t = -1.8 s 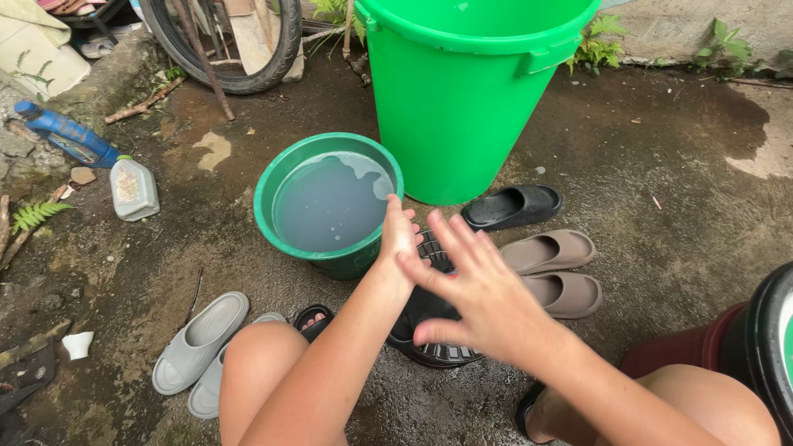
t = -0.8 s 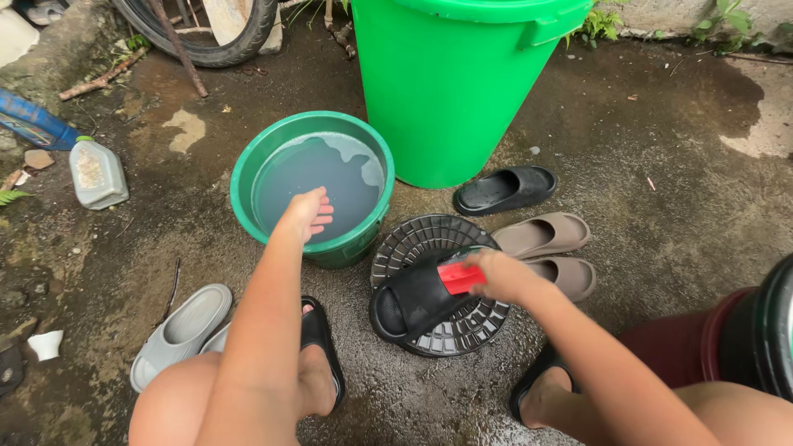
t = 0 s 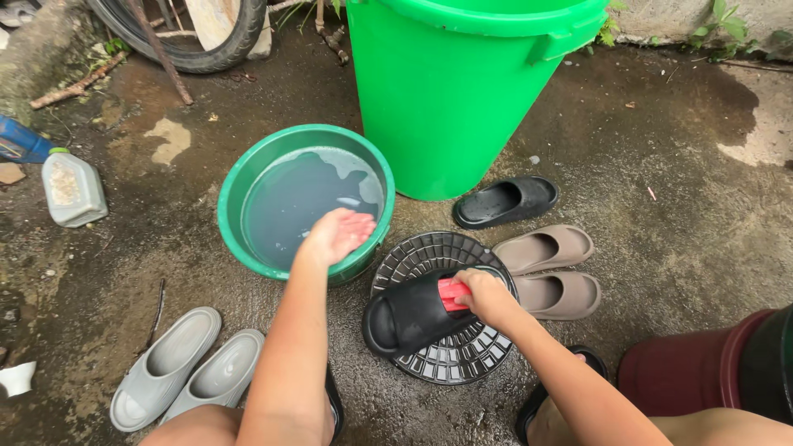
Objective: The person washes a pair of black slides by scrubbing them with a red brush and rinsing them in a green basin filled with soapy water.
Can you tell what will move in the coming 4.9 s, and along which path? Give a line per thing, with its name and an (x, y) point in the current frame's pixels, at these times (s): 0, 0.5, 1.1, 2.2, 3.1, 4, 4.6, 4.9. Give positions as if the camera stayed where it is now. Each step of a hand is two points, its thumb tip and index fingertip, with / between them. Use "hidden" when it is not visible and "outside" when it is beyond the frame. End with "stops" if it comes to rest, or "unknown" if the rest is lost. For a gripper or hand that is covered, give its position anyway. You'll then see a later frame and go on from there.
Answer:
red scrub brush: (456, 294) (454, 289) (459, 287) (472, 275) (481, 283) (473, 287) (478, 285) (485, 283)
left hand: (351, 213)/(369, 220) (441, 261)/(449, 269) (307, 229)/(317, 229) (336, 220)/(346, 227) (299, 242)/(291, 242) (303, 229)/(304, 237) (367, 287)/(374, 301) (323, 211)/(326, 221)
right hand: (458, 302)/(458, 284) (449, 306)/(457, 286) (458, 293)/(466, 272) (466, 262)/(469, 274) (480, 267)/(477, 276) (472, 274)/(472, 283) (478, 271)/(476, 279) (484, 269)/(480, 274)

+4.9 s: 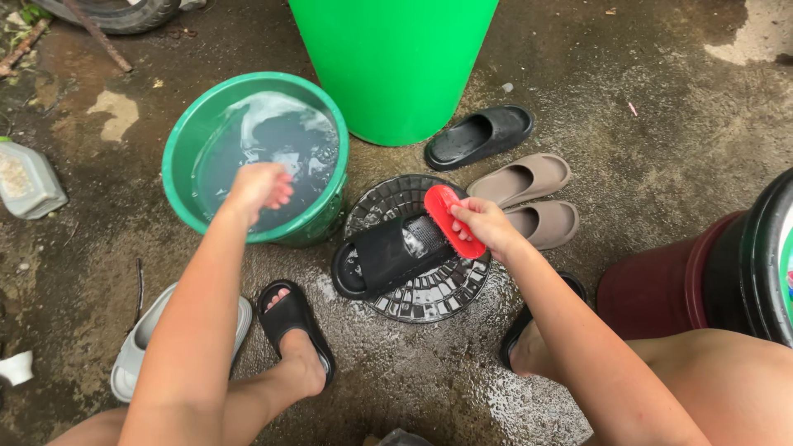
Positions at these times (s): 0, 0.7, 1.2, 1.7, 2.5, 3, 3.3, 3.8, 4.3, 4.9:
red scrub brush: (455, 222) (438, 228) (415, 242) (433, 227) (477, 224) (435, 241) (469, 220) (419, 232) (426, 245) (444, 227)
left hand: (280, 171)/(286, 181) (396, 208)/(393, 208) (406, 281)/(361, 227) (406, 288)/(364, 232) (399, 287)/(383, 220) stops
right hand: (453, 207)/(450, 214) (430, 223)/(438, 218) (416, 256)/(413, 238) (443, 234)/(437, 213) (471, 234)/(472, 212) (439, 250)/(443, 226) (466, 229)/(472, 206) (420, 242)/(422, 220) (431, 246)/(426, 231) (453, 231)/(452, 215)

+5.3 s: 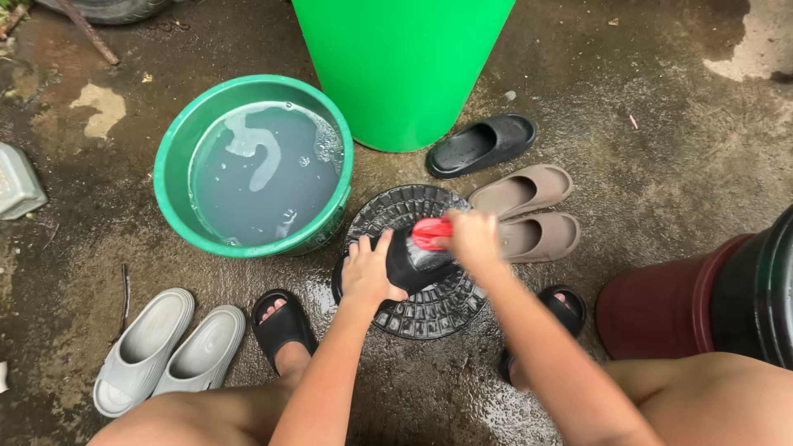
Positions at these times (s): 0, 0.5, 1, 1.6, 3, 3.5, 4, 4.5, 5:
black slide sandal: (405, 259) (406, 260) (408, 257) (408, 270) (388, 270) (391, 282) (383, 270) (396, 277) (399, 287)
red scrub brush: (434, 233) (443, 250) (490, 242) (439, 263) (460, 236) (375, 248) (455, 224) (458, 218) (393, 255)
left hand: (401, 299)/(388, 228) (400, 301)/(385, 229) (401, 301)/(382, 228) (394, 258)/(363, 261) (391, 292)/(366, 268) (397, 294)/(375, 267) (383, 294)/(357, 279) (384, 255)/(382, 252) (337, 248)/(375, 253)
right hand: (439, 242)/(456, 219) (446, 262)/(454, 238) (478, 249)/(486, 228) (439, 270)/(446, 247) (446, 246)/(462, 218) (386, 261)/(400, 226) (448, 235)/(469, 213) (434, 237)/(456, 204) (381, 283)/(406, 242)

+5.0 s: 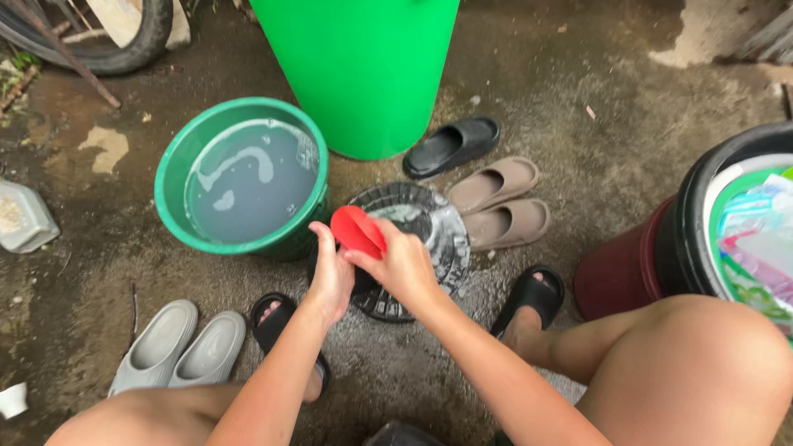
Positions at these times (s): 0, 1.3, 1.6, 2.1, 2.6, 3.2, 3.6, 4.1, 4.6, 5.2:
black slide sandal: (372, 266) (384, 257) (390, 253) (364, 286) (376, 269) (363, 280) (362, 276) (365, 286) (373, 284) (374, 279)
red scrub brush: (359, 234) (347, 272) (356, 272) (399, 272) (362, 291) (413, 253) (413, 248) (405, 259) (485, 249) (490, 254)
left hand: (309, 231)/(351, 242) (317, 238)/(355, 244) (342, 263)/(350, 258) (328, 270)/(335, 272) (329, 267)/(334, 270) (327, 268)/(333, 273) (326, 264)/(331, 270) (330, 273)/(334, 282) (376, 265)/(352, 248) (408, 281)/(389, 240)
right hand: (350, 258)/(371, 223) (338, 294)/(360, 250) (352, 300)/(371, 253) (385, 292)/(406, 252) (361, 319)/(363, 299) (393, 275)/(404, 258) (403, 263)/(420, 252) (394, 277)/(413, 245) (484, 238)/(488, 233) (489, 245)/(496, 238)

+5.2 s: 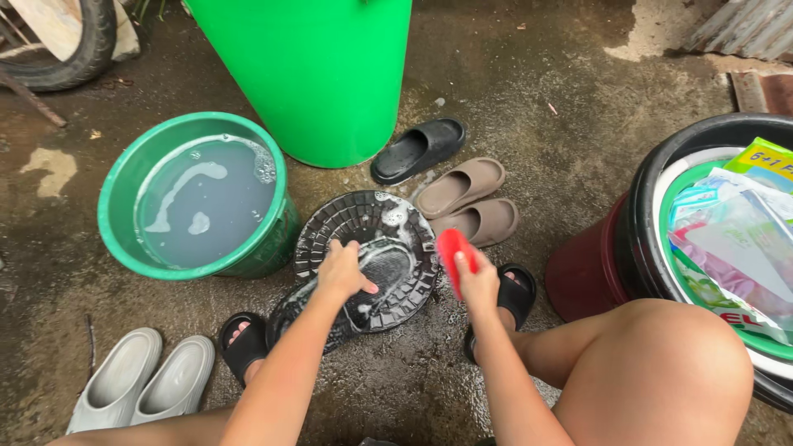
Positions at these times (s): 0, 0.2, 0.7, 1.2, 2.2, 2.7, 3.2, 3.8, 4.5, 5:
black slide sandal: (341, 294) (326, 298) (323, 303) (326, 305) (338, 288) (328, 293) (332, 292) (330, 295) (310, 302) (305, 312)
red scrub brush: (456, 260) (400, 232) (406, 240) (411, 245) (318, 315) (380, 263) (427, 253) (445, 260) (412, 255) (398, 254)
left hand: (375, 293)/(354, 252) (367, 287)/(358, 251) (366, 288)/(362, 252) (374, 291)/(366, 257) (300, 315)/(310, 328) (298, 313)/(307, 321) (293, 314)/(299, 326) (349, 265)/(347, 274) (360, 322)/(350, 333) (353, 320)/(344, 315)
right hand: (454, 251)/(461, 244) (388, 249)/(406, 218) (399, 259)/(413, 245) (406, 252)/(422, 240) (324, 329)/(334, 287) (370, 284)/(380, 257) (415, 265)/(436, 248) (437, 258)/(447, 249) (387, 268)/(408, 245) (390, 261)/(403, 248)

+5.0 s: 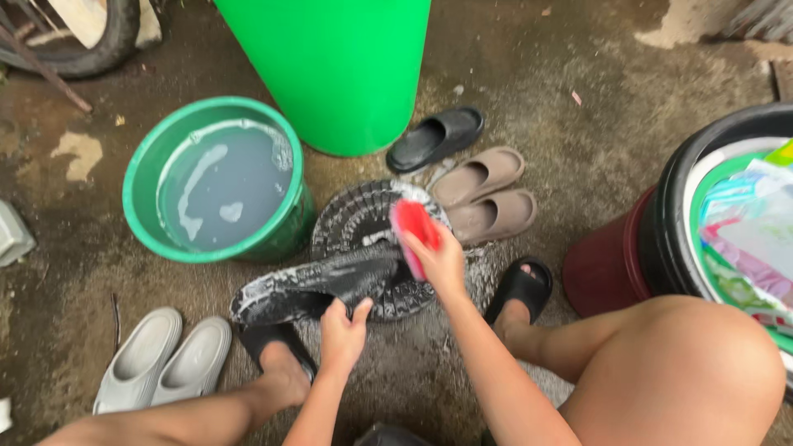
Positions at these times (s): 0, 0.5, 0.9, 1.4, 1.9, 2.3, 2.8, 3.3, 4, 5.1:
black slide sandal: (322, 286) (310, 289) (323, 289) (326, 306) (329, 302) (355, 282) (372, 272) (379, 274) (371, 271) (369, 268)
red scrub brush: (416, 233) (399, 260) (389, 277) (389, 249) (380, 237) (412, 228) (457, 236) (443, 249) (414, 262) (393, 229)
left hand: (369, 296)/(360, 291) (330, 281)/(331, 273) (318, 272)/(320, 281) (348, 268)/(346, 284) (351, 267)/(349, 282) (331, 259)/(348, 264) (371, 252)/(379, 256) (376, 266)/(334, 231) (361, 310)/(348, 244) (368, 305)/(331, 245)
right hand: (408, 239)/(421, 227) (387, 255)/(403, 238) (378, 274)/(402, 247) (390, 270)/(397, 237) (389, 255)/(384, 221) (401, 247)/(423, 220) (448, 239)/(466, 219) (443, 257)/(446, 237) (412, 261)/(416, 253) (386, 244)/(402, 221)

